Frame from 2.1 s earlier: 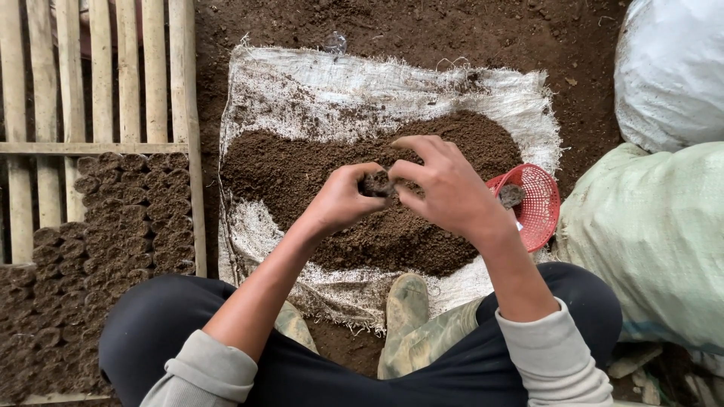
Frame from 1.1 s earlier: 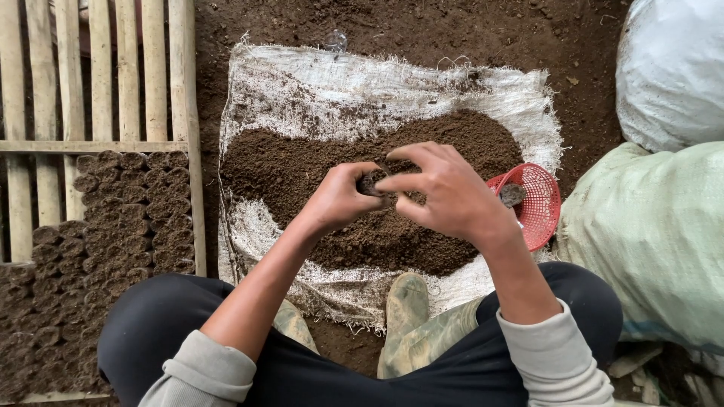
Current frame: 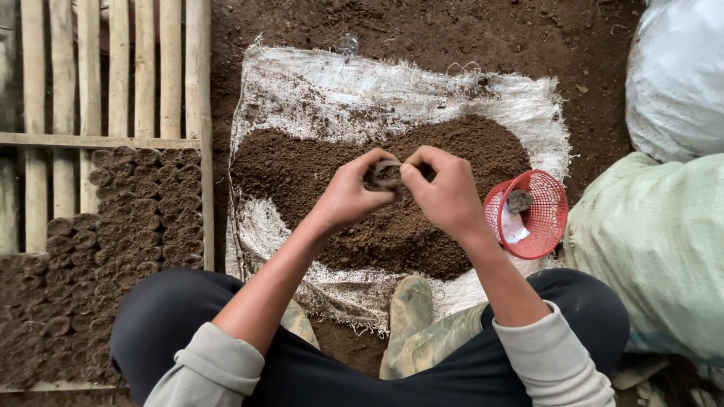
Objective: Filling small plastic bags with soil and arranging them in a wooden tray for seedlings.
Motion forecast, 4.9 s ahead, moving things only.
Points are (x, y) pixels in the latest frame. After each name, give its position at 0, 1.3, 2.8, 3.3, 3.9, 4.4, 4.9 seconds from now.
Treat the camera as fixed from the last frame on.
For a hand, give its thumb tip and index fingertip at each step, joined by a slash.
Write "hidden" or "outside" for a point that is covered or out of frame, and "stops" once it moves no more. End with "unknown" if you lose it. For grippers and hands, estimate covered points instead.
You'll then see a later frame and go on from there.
small soil-filled plastic bag: (385, 175) (374, 173) (360, 182) stops
left hand: (397, 201)/(402, 167) (393, 194)/(395, 176) (372, 196)/(373, 171) (374, 202)/(376, 180) (374, 203)/(375, 190) (376, 204)/(373, 186) (374, 200)/(373, 183)
right hand: (403, 167)/(404, 182) (402, 184)/(374, 172) (372, 217)/(373, 201) (401, 192)/(395, 182) (374, 185)/(362, 169) (373, 183)/(356, 174) (390, 168)/(392, 159)

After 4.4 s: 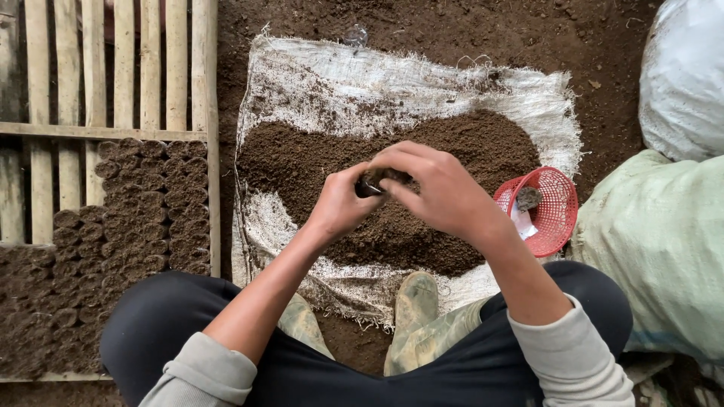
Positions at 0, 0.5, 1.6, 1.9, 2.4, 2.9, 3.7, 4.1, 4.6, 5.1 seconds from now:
small soil-filled plastic bag: (371, 183) (374, 179) (374, 180) (376, 179) (377, 181) (376, 184) (377, 182) (377, 178) (381, 166) (373, 174)
left hand: (388, 202)/(385, 183) (387, 197)/(386, 180) (390, 199)/(389, 180) (391, 199)/(387, 186) (388, 196)/(392, 180) (393, 197)/(392, 183) (389, 202)/(393, 183) (392, 202)/(392, 176) (393, 186)/(393, 151) (388, 183)/(391, 166)
right hand: (388, 180)/(372, 171) (406, 166)/(408, 156) (407, 182)/(388, 182) (403, 186)/(385, 182) (406, 180)/(401, 179) (400, 187)/(380, 179) (397, 175)/(404, 168) (398, 167)/(403, 181) (402, 159)/(395, 176) (405, 183)/(377, 171)

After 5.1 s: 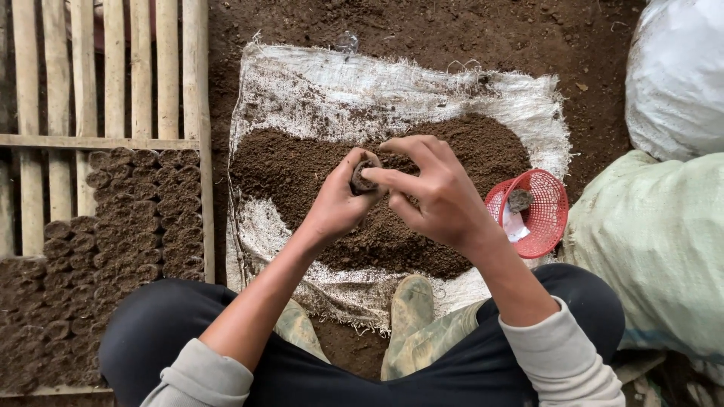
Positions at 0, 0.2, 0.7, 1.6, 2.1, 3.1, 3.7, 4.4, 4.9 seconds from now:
small soil-filled plastic bag: (364, 176) (362, 176) (366, 180) (371, 185) (372, 197) (378, 211) (401, 178) (408, 173) (407, 172)
left hand: (380, 185)/(382, 168) (383, 187)/(385, 172) (385, 193)/(388, 180) (393, 208)/(393, 191) (388, 211)/(393, 188) (393, 232)/(393, 196) (410, 198)/(415, 173) (421, 185)/(422, 173) (421, 185)/(423, 164)
right hand: (396, 184)/(368, 173) (392, 191)/(362, 179) (402, 192)/(375, 186) (414, 173)/(384, 160) (382, 199)/(377, 162) (376, 204)/(381, 199) (440, 180)/(427, 167) (435, 174)/(422, 163) (472, 161)/(448, 144)

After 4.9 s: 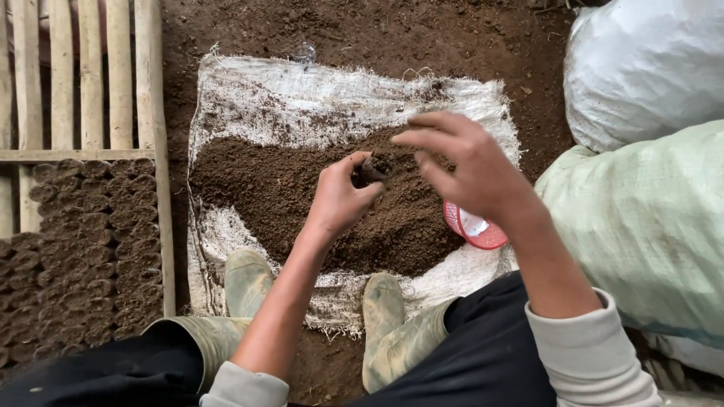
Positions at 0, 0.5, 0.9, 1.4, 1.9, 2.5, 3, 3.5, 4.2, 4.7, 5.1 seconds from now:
small soil-filled plastic bag: (368, 172) (367, 171) (358, 172) (353, 175) (357, 175) (360, 175) (374, 184) (380, 173) (374, 171) (372, 177) (371, 171)
left hand: (381, 184)/(383, 164) (380, 184)/(382, 163) (370, 188)/(373, 163) (372, 192)/(374, 165) (372, 193)/(376, 165) (369, 195)/(376, 165) (381, 205)/(394, 178) (392, 188)/(396, 152) (391, 185)/(396, 158) (396, 191)/(398, 177) (394, 182)/(389, 164)
right hand: (420, 154)/(398, 139) (408, 188)/(378, 160) (404, 183)/(374, 166) (396, 177)/(367, 161) (395, 181)/(365, 163) (411, 183)/(375, 151) (390, 167)/(397, 172) (401, 151)/(394, 171) (405, 170)/(379, 164) (405, 178)/(378, 169) (422, 142)/(401, 132)

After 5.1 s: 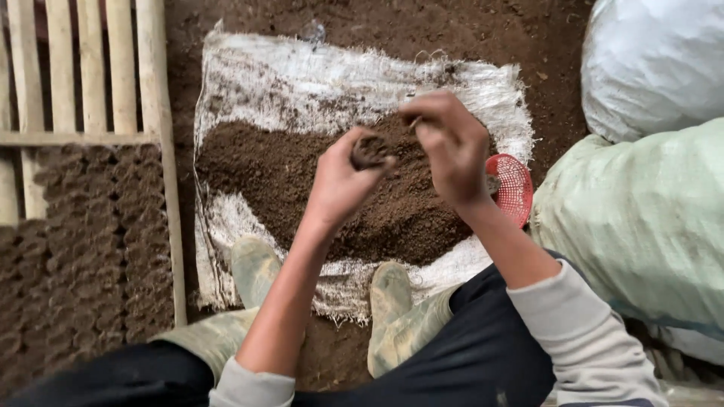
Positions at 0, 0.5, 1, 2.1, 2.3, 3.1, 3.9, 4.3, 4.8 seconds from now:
small soil-filled plastic bag: (369, 153) (342, 155) (374, 149) (381, 155) (379, 157) (375, 151) (366, 152) stops
left hand: (393, 164)/(387, 146) (369, 160)/(363, 148) (398, 156)/(393, 139) (400, 168)/(396, 149) (403, 170)/(401, 155) (402, 160)/(396, 155) (391, 160)/(387, 152) (390, 159)/(385, 157) (387, 159)/(384, 151)
right hand: (421, 122)/(399, 111) (400, 150)/(405, 135) (377, 150)/(367, 148) (420, 144)/(406, 133) (400, 150)/(388, 135) (416, 160)/(375, 120) (403, 175)/(368, 122) (400, 169)/(365, 123) (396, 170)/(363, 125)

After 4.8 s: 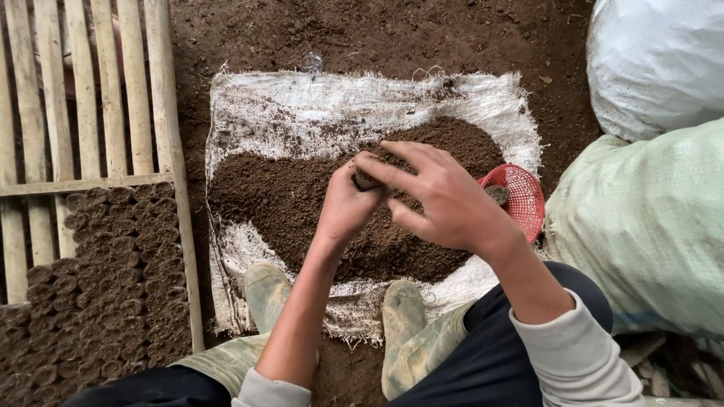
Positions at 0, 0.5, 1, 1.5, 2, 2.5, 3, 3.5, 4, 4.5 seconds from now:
small soil-filled plastic bag: (366, 176) (385, 190) (376, 185) (374, 174) (370, 172) (371, 172) (376, 178) (377, 178) (373, 179) (366, 172)
left hand: (392, 182)/(389, 175) (395, 215)/(400, 193) (385, 208)/(395, 173) (392, 185)/(386, 161) (393, 185)/(385, 170) (395, 189)/(382, 149) (398, 192)/(393, 171) (399, 193)/(389, 167) (397, 191)/(389, 170) (386, 187)/(381, 159)
right hand: (399, 197)/(363, 155) (386, 210)/(373, 171) (381, 197)/(366, 163) (393, 186)/(372, 150) (410, 204)/(364, 165) (406, 193)/(367, 149) (428, 187)/(376, 166) (422, 186)/(370, 158) (425, 199)/(370, 160) (404, 176)/(376, 142)

